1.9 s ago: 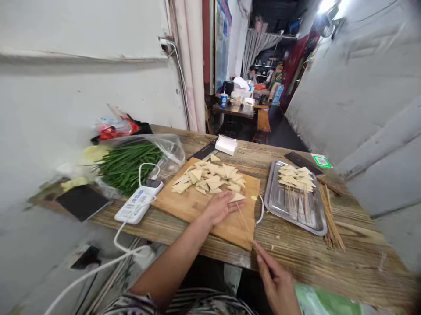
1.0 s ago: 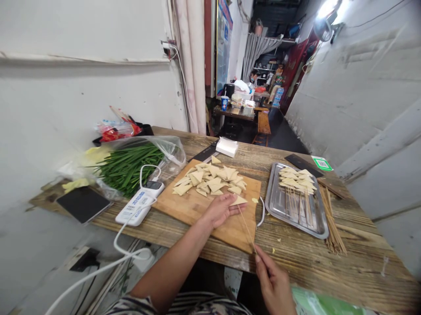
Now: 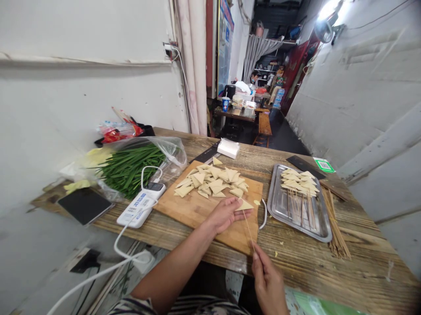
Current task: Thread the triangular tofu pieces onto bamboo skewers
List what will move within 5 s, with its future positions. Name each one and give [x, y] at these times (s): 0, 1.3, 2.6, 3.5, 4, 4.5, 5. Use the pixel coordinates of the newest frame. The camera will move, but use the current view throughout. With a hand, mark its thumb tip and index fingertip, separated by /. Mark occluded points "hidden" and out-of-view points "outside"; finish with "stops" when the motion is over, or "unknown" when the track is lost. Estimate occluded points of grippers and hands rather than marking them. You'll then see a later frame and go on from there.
bamboo skewer: [249, 231] [252, 232] [252, 237] [252, 240] [252, 243] [255, 244] [260, 232]
triangular tofu piece: [244, 206] [248, 214] [251, 216] [249, 214] [251, 217] [258, 228] [260, 227]
left hand: [243, 201]/[243, 204] [219, 191]/[221, 182] [251, 213]/[252, 214] [247, 209]/[248, 208] [247, 212]/[250, 215] [255, 223]/[259, 224] [227, 205]/[236, 196]
right hand: [254, 260]/[250, 243] [256, 248]/[251, 240] [256, 253]/[250, 242] [259, 275]/[255, 258] [254, 274]/[251, 258] [256, 266]/[254, 252] [263, 250]/[258, 239]

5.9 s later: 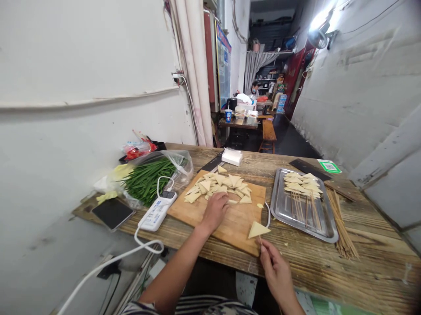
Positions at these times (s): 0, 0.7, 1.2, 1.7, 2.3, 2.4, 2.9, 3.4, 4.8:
bamboo skewer: [259, 234] [249, 226] [248, 225] [249, 224] [248, 222] [249, 222] [248, 223] [248, 223] [256, 224]
triangular tofu piece: [232, 201] [241, 202] [241, 201] [243, 201] [244, 202] [244, 202] [245, 205] [243, 206] [253, 214]
left hand: [229, 205]/[232, 198] [240, 198]/[240, 199] [239, 198]/[239, 199] [241, 199]/[241, 200] [241, 201]/[242, 202] [240, 199]/[242, 201] [243, 202]/[244, 204] [242, 201]/[244, 202] [224, 203]/[230, 199]
right hand: [262, 251]/[258, 241] [258, 252]/[253, 242] [258, 251]/[253, 241] [258, 250]/[253, 241] [255, 245]/[251, 237] [256, 246]/[251, 238] [256, 250]/[250, 240] [256, 254]/[250, 241] [261, 248]/[257, 238]

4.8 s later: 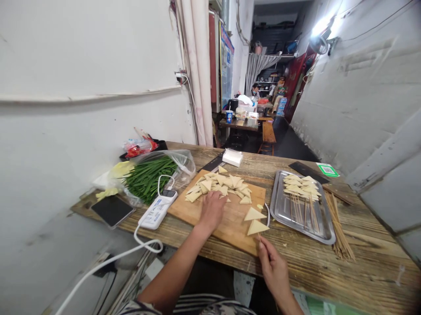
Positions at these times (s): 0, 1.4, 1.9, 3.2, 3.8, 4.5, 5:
left hand: [225, 203]/[230, 199] [238, 200]/[235, 200] [237, 199]/[235, 199] [243, 202]/[242, 202] [242, 200]/[242, 202] [238, 198]/[242, 199] [251, 213]/[252, 209]

